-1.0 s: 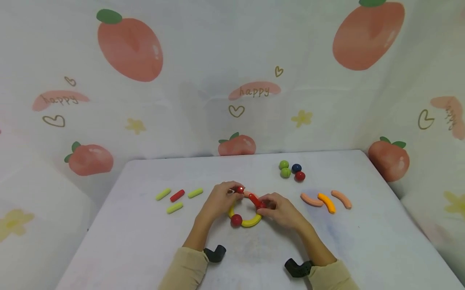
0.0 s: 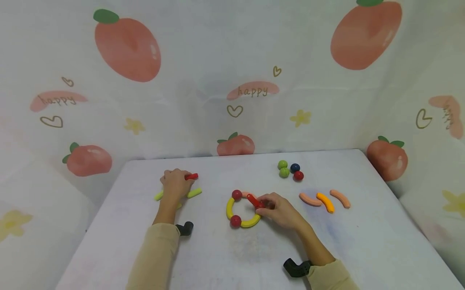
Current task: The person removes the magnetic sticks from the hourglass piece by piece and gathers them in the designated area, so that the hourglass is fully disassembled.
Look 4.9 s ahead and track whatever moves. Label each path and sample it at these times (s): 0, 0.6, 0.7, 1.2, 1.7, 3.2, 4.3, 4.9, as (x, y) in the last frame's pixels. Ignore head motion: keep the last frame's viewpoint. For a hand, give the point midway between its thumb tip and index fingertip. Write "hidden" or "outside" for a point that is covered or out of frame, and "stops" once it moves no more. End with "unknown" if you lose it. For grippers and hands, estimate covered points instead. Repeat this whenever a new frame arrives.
short red stick: (253, 200) (253, 200) (252, 198) (231, 183) (186, 184) (182, 186) stops
red ball: (260, 206) (260, 206) (260, 206) (260, 207) (260, 207) (267, 205) (269, 172) (269, 172)
left hand: (189, 178) (246, 196) (251, 199) (227, 184) (181, 185) (236, 200) stops

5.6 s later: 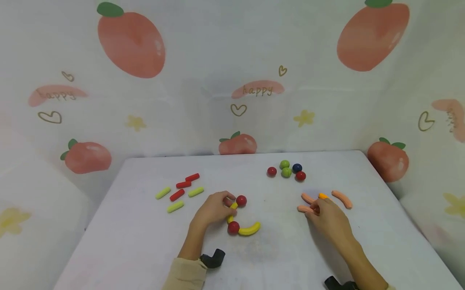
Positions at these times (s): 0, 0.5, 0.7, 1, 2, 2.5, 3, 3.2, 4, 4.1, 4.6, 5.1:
red ball: (241, 201) (245, 200) (245, 201) (246, 200) (278, 180) stops
yellow curved stick: (250, 230) (249, 230) (249, 231) (249, 232) (247, 235) (252, 222) (252, 219) (253, 218) (305, 220) (305, 220) (306, 220) hidden
yellow curved stick: (232, 212) (234, 209) (234, 210) (235, 209) (235, 210) (242, 200) (246, 195) (247, 197) (252, 202) (254, 204) (253, 206) (275, 196)
red ball: (233, 228) (234, 226) (233, 226) (233, 225) (231, 227) (238, 214) stops
right hand: (308, 214) (273, 208) (248, 201) (243, 201) (275, 180) (249, 227) (249, 224) (251, 223) (302, 224) (296, 222) (249, 211) (270, 201)

